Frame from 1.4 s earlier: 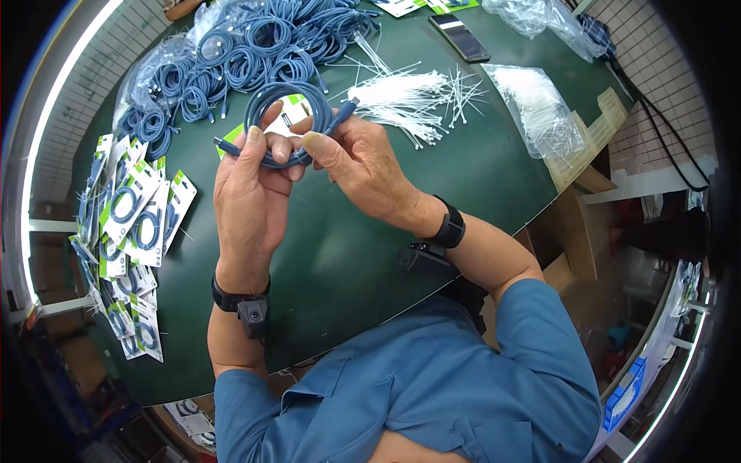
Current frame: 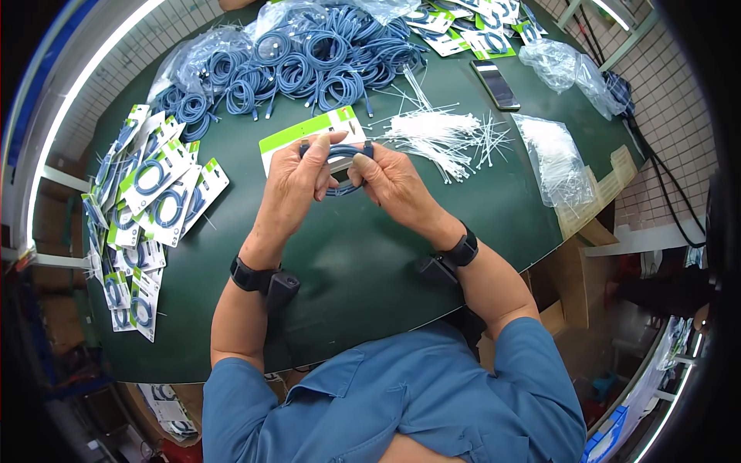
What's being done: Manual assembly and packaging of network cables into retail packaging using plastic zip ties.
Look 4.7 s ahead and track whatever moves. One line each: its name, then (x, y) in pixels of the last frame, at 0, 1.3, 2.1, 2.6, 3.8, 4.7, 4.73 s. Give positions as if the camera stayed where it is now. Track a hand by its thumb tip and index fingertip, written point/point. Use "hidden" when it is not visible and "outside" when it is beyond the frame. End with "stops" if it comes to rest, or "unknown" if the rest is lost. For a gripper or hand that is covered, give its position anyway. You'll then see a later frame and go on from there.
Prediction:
coiled blue USB cable: (337, 169) (343, 168) (352, 164) (352, 179) (367, 176) (412, 125) (417, 126)
green and white packaging card: (310, 139) (310, 139) (310, 139) (310, 139) (310, 139) (322, 146) (326, 147)
left hand: (322, 138)/(341, 133) (336, 181)/(299, 127) (372, 198)/(376, 189) (363, 221)/(375, 210) (339, 212)/(354, 196) (297, 155)/(298, 133) (296, 159)/(296, 140)
right hand: (355, 159)/(347, 170) (362, 168)/(358, 191) (382, 168)/(365, 134) (377, 206)/(367, 186) (383, 219)/(382, 200) (405, 168)/(409, 155) (408, 166)/(413, 152)

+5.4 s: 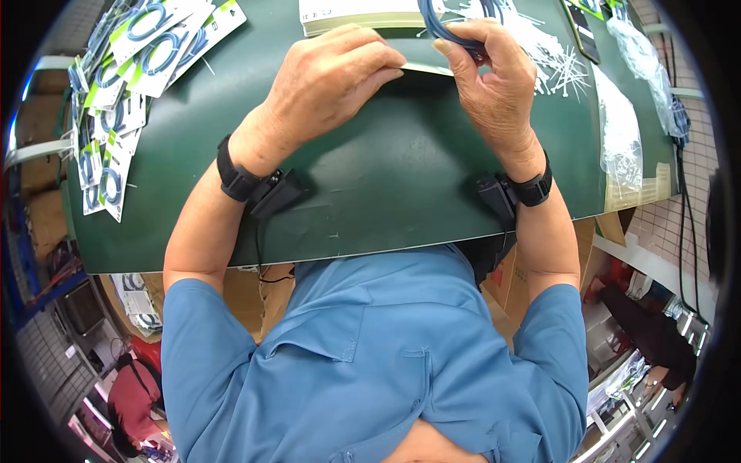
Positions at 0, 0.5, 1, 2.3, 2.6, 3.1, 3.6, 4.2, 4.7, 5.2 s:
coiled blue USB cable: (459, 16) (497, 4) (530, 14) (398, 35) (387, 35) (381, 45) (387, 40) (345, 20) (344, 21) (347, 26)
green and white packaging card: (415, 67) (450, 128) (426, 81) (389, 51) (382, 51) (380, 55) (387, 50) (363, 23) (363, 26) (366, 29)
left hand: (395, 69)/(392, 59) (403, 143)/(401, 128) (393, 59)/(426, 86) (379, 79)/(394, 64) (380, 71)/(391, 53) (372, 44)/(371, 40) (382, 40)/(381, 26) (336, 21)/(326, 11) (337, 23)/(329, 15) (342, 27)/(331, 19)
right hand: (436, 43)/(445, 30) (456, 27)/(474, 20) (474, 33)/(500, 34) (406, 83)/(406, 61) (397, 85)/(398, 64) (392, 93)/(393, 69) (395, 73)/(392, 52) (486, 36)/(485, 24) (492, 44)/(495, 37) (499, 32)/(502, 30)

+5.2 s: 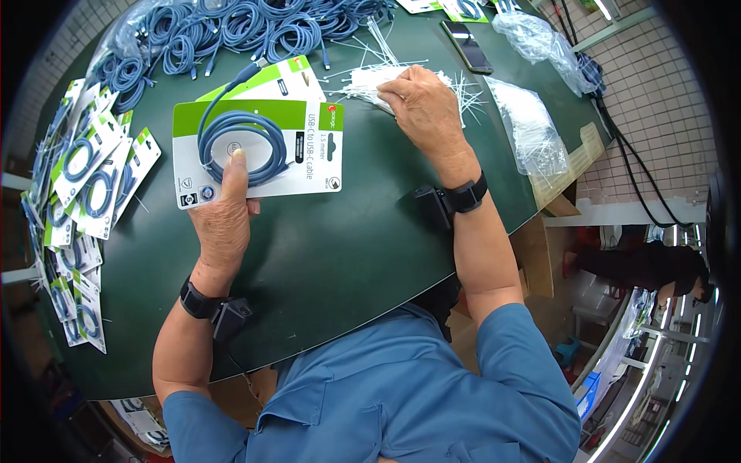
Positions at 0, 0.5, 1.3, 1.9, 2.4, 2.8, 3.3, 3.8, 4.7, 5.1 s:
coiled blue USB cable: (243, 148) (247, 169) (253, 203) (257, 199) (254, 198) (249, 202) (251, 199) (301, 252) (354, 275) (361, 281)
green and white packaging card: (258, 150) (254, 159) (257, 189) (262, 189) (259, 187) (254, 188) (256, 185) (296, 218) (324, 249) (329, 254)
white zip tie: hidden (402, 58) (374, 97) (393, 92) (385, 116) (378, 100) (337, 105) (365, 122) (334, 119) (324, 129)
left hand: (239, 152)/(229, 143) (240, 174)/(225, 156) (246, 203)/(240, 193) (246, 198)/(236, 186) (246, 198)/(236, 187) (241, 199)/(233, 188) (242, 199)/(237, 190) (277, 224)/(279, 209) (307, 253)/(317, 227) (309, 256)/(324, 231)
right hand: (384, 93)/(387, 89) (400, 61)/(407, 56) (393, 61)/(391, 66) (396, 71)/(396, 71) (373, 88)/(374, 83) (384, 77)/(382, 74) (352, 108)/(355, 103) (364, 92)/(358, 90) (336, 134)/(330, 134) (335, 135)/(340, 136)

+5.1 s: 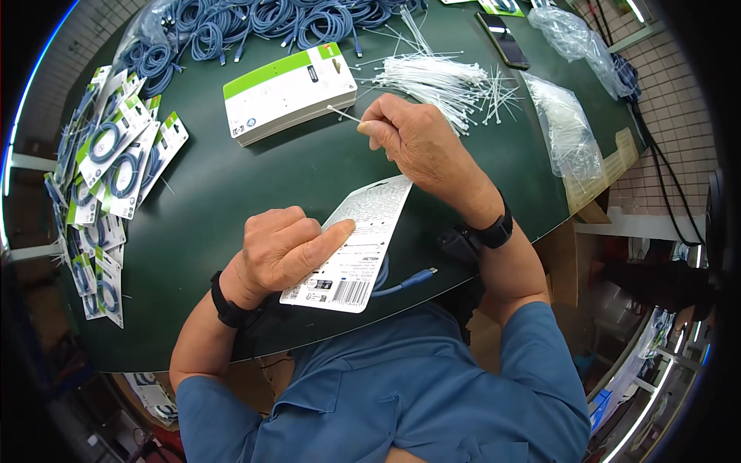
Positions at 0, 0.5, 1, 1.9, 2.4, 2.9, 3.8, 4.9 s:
coiled blue USB cable: (383, 275) (403, 292) hidden hidden hidden hidden hidden (263, 64)
green and white packaging card: (352, 245) (352, 257) (368, 285) (363, 284) (362, 285) (365, 288) (358, 283) (285, 63)
white zip tie: (353, 118) (347, 130) (369, 200) (360, 205) (355, 206) (352, 206) (351, 233) (305, 132)
left hand: (332, 246)/(348, 221) (331, 254)/(350, 226) (345, 277)/(369, 255) (345, 277)/(365, 252) (346, 280)/(363, 252) (347, 280)/(363, 255) (345, 274)/(358, 249) (264, 69)/(251, 57)
right hand: (364, 124)/(370, 126) (359, 141)/(356, 133) (360, 217)/(352, 200) (356, 216)/(349, 206) (354, 219)/(346, 205) (347, 217)/(342, 204) (357, 243)/(353, 232) (347, 115)/(341, 107)

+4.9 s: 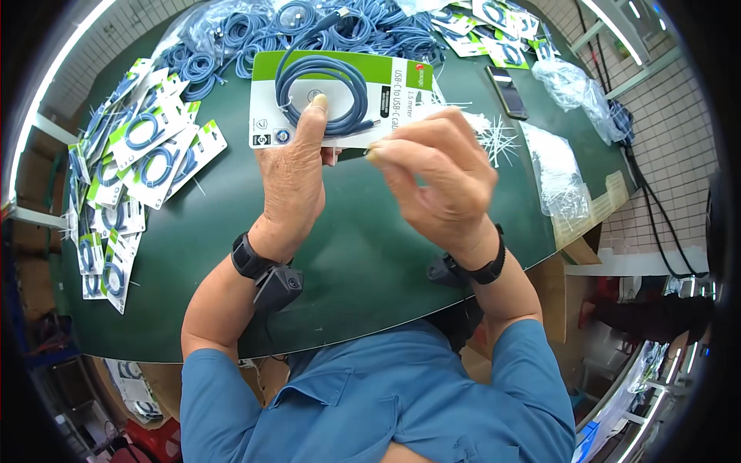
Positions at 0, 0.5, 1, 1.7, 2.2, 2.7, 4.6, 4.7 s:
coiled blue USB cable: (322, 96) (338, 104) (340, 104) (354, 109) (360, 111) (358, 101) (350, 100) (350, 100)
green and white packaging card: (339, 100) (348, 103) (349, 104) (351, 110) (352, 112) (351, 102) stops
white zip tie: (357, 156) (351, 167) (347, 175) (351, 164) (359, 149) (351, 176) (354, 186) (354, 185)
left hand: (324, 101)/(311, 88) (334, 107)/(318, 94) (334, 110)/(329, 103) (341, 115)/(332, 101) (347, 117)/(340, 108) (341, 106)/(333, 100) (332, 108)/(335, 98) (333, 109)/(334, 99)
right hand: (386, 149)/(388, 142) (355, 156)/(351, 148) (352, 171)/(352, 169) (362, 149)/(358, 143) (359, 145)/(361, 140) (356, 163)/(358, 157) (348, 180)/(353, 178) (348, 179)/(354, 176)

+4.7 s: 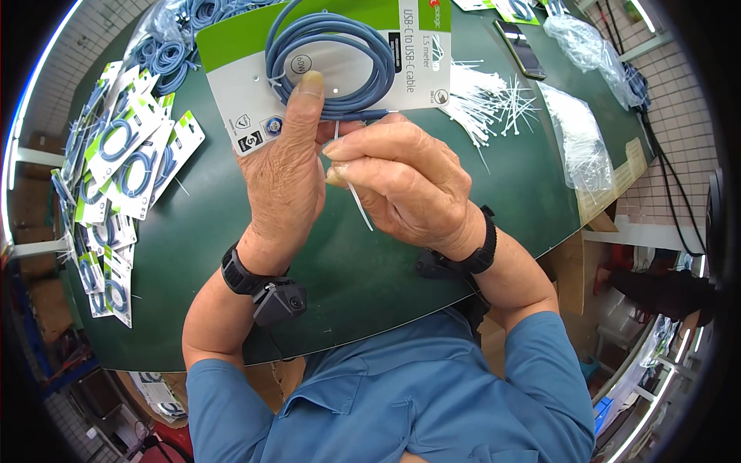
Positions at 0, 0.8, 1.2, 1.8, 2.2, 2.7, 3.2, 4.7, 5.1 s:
coiled blue USB cable: (330, 66) (356, 89) (360, 93) (361, 86) (359, 85) (367, 86) (363, 86) (380, 116) (388, 120)
green and white packaging card: (328, 64) (356, 86) (362, 88) (358, 78) (356, 77) (356, 83) (360, 82) (387, 106) (393, 113)
white zip tie: (345, 177) (370, 85) (367, 106) (370, 160) (370, 162) (369, 152) (360, 135) (361, 157) (373, 152)
left hand: (307, 80)/(310, 67) (345, 97)/(339, 79) (352, 101)/(350, 86) (342, 102)/(335, 90) (341, 100)/(336, 86) (349, 115)/(341, 101) (350, 108)/(345, 93) (364, 120)/(345, 67) (372, 126)/(361, 89)
right hand: (338, 168)/(342, 167) (380, 94)/(368, 82) (379, 120)/(367, 95) (388, 159)/(380, 148) (387, 152)/(380, 146) (378, 128)/(373, 125) (377, 125)/(369, 122) (410, 114)/(396, 98) (409, 161)/(392, 118)

